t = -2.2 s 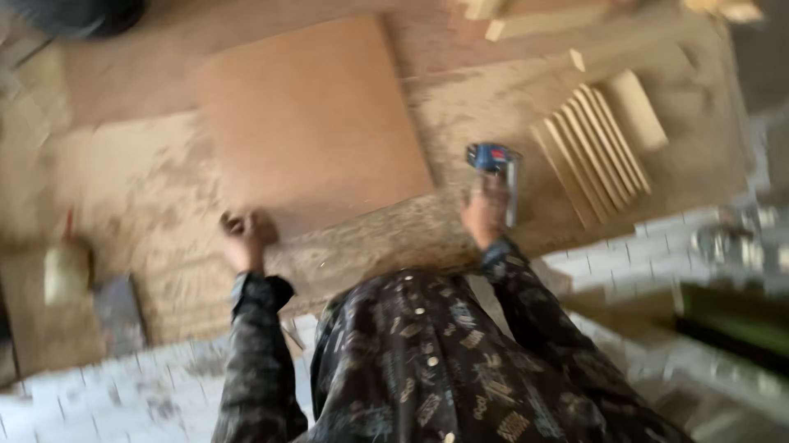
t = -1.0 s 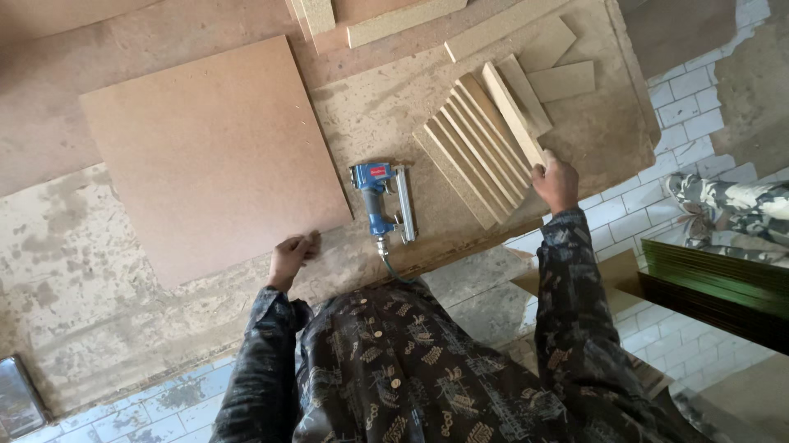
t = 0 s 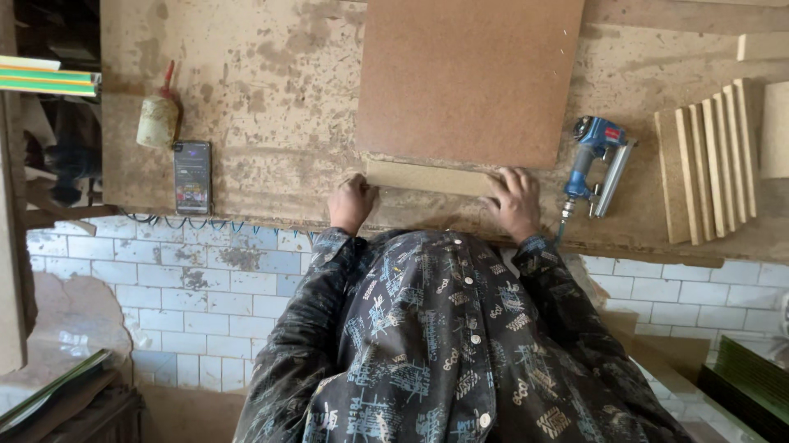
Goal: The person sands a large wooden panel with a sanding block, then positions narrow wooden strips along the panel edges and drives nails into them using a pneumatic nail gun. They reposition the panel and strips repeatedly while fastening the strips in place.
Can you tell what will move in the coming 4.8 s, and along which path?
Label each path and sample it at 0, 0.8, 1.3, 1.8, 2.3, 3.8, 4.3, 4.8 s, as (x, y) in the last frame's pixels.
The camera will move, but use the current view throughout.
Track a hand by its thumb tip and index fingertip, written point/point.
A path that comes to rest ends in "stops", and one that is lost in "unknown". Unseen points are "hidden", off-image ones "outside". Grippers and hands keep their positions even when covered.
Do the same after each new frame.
square brown wooden panel: (469, 68) (458, 84) (457, 92) (454, 88) (448, 70) (457, 86) (453, 77) (449, 80)
blue pneumatic nail gun: (595, 160) (595, 160) (595, 160) (595, 160) (595, 160) (476, 192) (526, 182) (588, 183)
narrow pale wooden strip: (432, 178) (447, 180) (447, 184) hidden hidden hidden hidden hidden
left hand: (378, 187)/(368, 185) (374, 167)/(354, 143) (385, 184)/(366, 163) (382, 182)/(362, 164) (378, 182)/(362, 166) (418, 194)/(416, 169) (414, 190)/(407, 166) (356, 105)/(357, 121)
right hand: (478, 201)/(488, 174) (518, 198)/(538, 172) (516, 197)/(538, 177) (514, 191)/(538, 175) (508, 188)/(535, 172) (482, 223)/(492, 212) (519, 209)/(534, 198) (508, 196)/(537, 183)

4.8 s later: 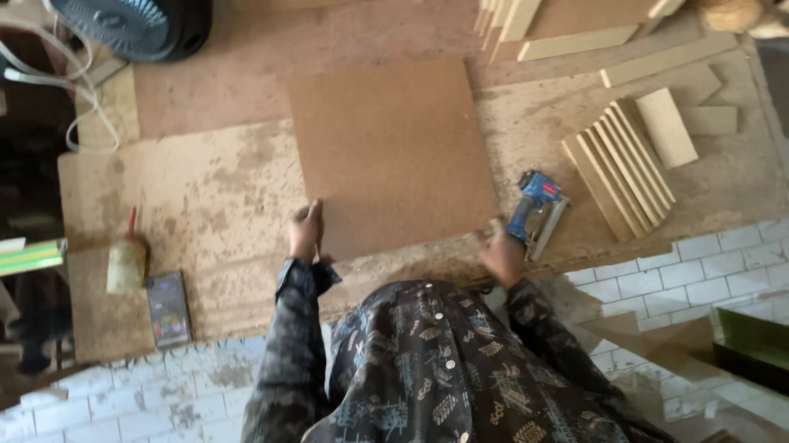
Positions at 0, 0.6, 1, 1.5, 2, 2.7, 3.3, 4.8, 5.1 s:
square brown wooden panel: (392, 158) (343, 162) (341, 153) (349, 152) (359, 157) (365, 162) (368, 170) (374, 156) (376, 156)
blue pneumatic nail gun: (535, 209) (529, 212) (536, 211) (536, 211) (536, 211) (536, 211) (536, 211) (481, 223) (392, 234)
narrow pale wooden strip: hidden hidden (602, 178) (490, 186) (375, 259) (384, 245) hidden hidden hidden
left hand: (319, 198)/(323, 210) (393, 250)/(400, 254) (400, 239)/(406, 243) (380, 242)/(386, 239) (331, 279)/(311, 266) (326, 264)/(295, 244) (326, 262)/(299, 246) (384, 248)/(370, 216) (386, 247)/(371, 213)
right hand: (473, 238)/(494, 220) (557, 195)/(564, 181) (614, 208)/(624, 196) (527, 219)/(534, 212) (416, 267)/(424, 241) (451, 236)/(462, 206) (449, 233)/(466, 208) (479, 233)/(490, 226) (407, 251)/(421, 248)

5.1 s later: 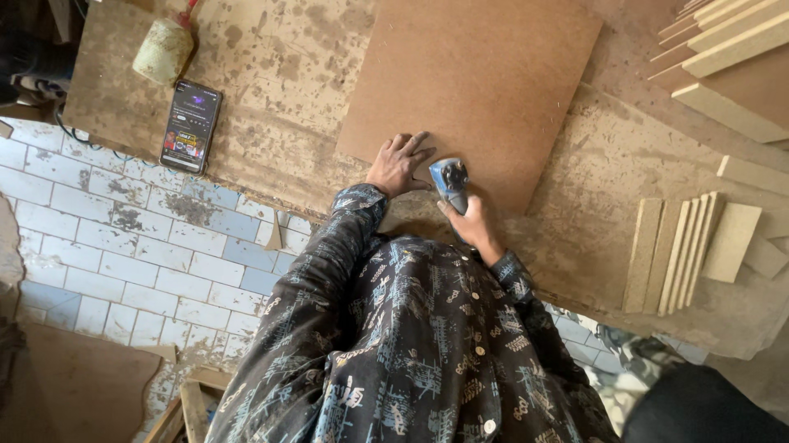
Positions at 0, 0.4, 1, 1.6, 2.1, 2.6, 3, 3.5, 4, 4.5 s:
square brown wooden panel: (469, 92) (469, 93) (468, 76) (475, 82) (543, 169) (723, 202) outside outside stops
blue pneumatic nail gun: (451, 185) (473, 196) (551, 195) (565, 219) stops
left hand: (425, 189)/(433, 147) (426, 191)/(433, 149) (415, 173)/(408, 129) (355, 102)/(360, 109) (419, 194)/(420, 191) (596, 183)/(586, 194) (701, 114)/(681, 135) outside outside outside
right hand: (443, 205)/(455, 209) (462, 213)/(480, 222) (529, 205)/(547, 213) (463, 181)/(444, 175) (550, 220)/(538, 219) (713, 252)/(699, 247) outside/(781, 190) (632, 232)/(652, 224) (585, 260)/(612, 256) (594, 256)/(621, 251)

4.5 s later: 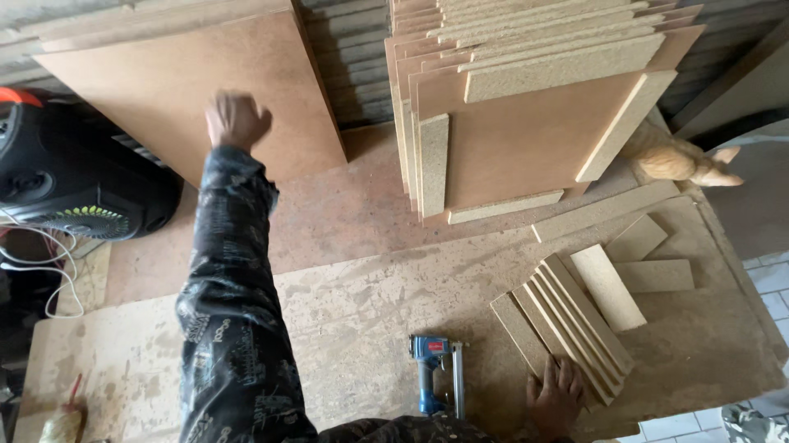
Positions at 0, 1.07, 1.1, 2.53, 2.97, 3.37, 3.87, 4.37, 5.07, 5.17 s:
square brown wooden panel: (197, 92) (194, 89) (192, 90) hidden (230, 308) (284, 334) (262, 330) (270, 320) (281, 334) (283, 335)
narrow pale wooden strip: (523, 338) (523, 338) (523, 338) (523, 339) (530, 334) (427, 357) (318, 396) (332, 386) (338, 396) (340, 399)
left hand: (266, 110)/(247, 121) (244, 36)/(212, 7) (245, 36)/(212, 9) unknown
right hand: (530, 372)/(551, 351) (535, 376)/(562, 355) (535, 376)/(562, 356) (537, 386)/(561, 371) (545, 380)/(572, 367) (460, 411)/(471, 382) (368, 397)/(363, 363) (391, 360)/(391, 322) (401, 377)/(403, 352) (402, 376)/(406, 353)

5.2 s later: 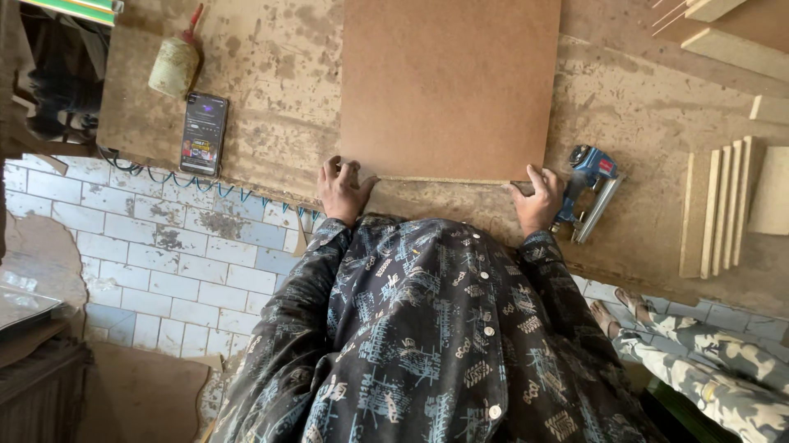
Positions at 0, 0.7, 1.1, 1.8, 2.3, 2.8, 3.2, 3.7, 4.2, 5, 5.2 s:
square brown wooden panel: (446, 80) (447, 84) (446, 82) (451, 86) (450, 87) (449, 69) (435, 70) (439, 53) (444, 48) (459, 53) (461, 64)
blue pneumatic nail gun: (588, 187) (588, 187) (589, 178) (460, 180) (480, 185) (561, 169) (590, 183) stops
narrow pale wooden strip: (693, 214) (693, 214) (693, 214) (693, 214) (693, 214) (693, 214) (693, 214) (693, 214) (659, 209) (513, 160) (440, 182)
left hand: (374, 180)/(355, 166) (374, 181)/(353, 170) (411, 190)/(397, 153) (429, 190)/(436, 149) (430, 191)/(437, 151) (404, 150)/(386, 115) (347, 96)/(342, 115) (444, 167)/(448, 175) (445, 163)/(446, 175) (429, 158)/(436, 160) (391, 170)/(396, 164)
right hand: (508, 188)/(530, 168) (507, 187)/(531, 171) (560, 188)/(607, 175) (458, 204)/(466, 200) (473, 205)/(493, 211) (535, 182)/(567, 173) (469, 179)/(497, 162) (646, 229)/(666, 228) (654, 252)/(687, 256) (541, 220)/(523, 216) (477, 215)/(497, 191)

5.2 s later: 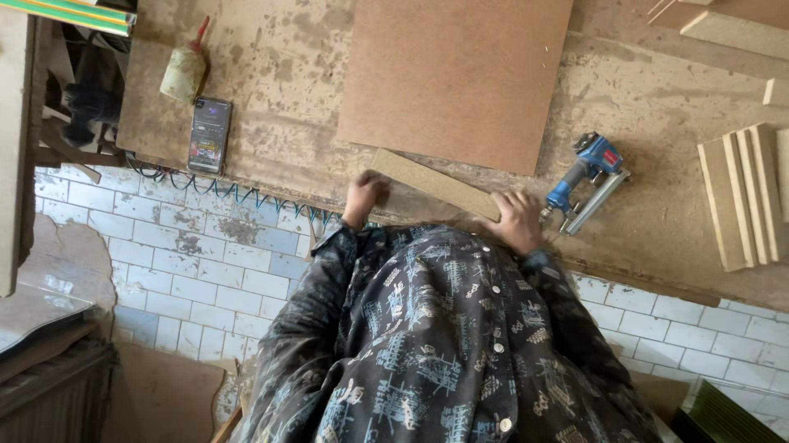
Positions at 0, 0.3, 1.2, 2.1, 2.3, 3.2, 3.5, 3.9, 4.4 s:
square brown wooden panel: (452, 68) (454, 74) (451, 82) (452, 86) (452, 86) (455, 76) stops
blue pneumatic nail gun: (589, 177) (589, 177) (589, 177) (589, 177) (589, 177) (604, 181) (488, 178) (470, 178) (507, 181)
left hand: (387, 175)/(392, 169) (377, 178)/(373, 172) (371, 180)/(342, 149) (374, 175)/(344, 148) (375, 175)/(344, 149) (420, 192)/(421, 165) (418, 189)/(420, 165) stops
right hand: (477, 219)/(497, 194) (477, 196)/(506, 173) (498, 205)/(532, 178) (506, 196)/(528, 179) (507, 194)/(531, 179) (569, 204)/(603, 194) (491, 215)/(497, 198) (481, 211)/(494, 204) (511, 207)/(525, 202)

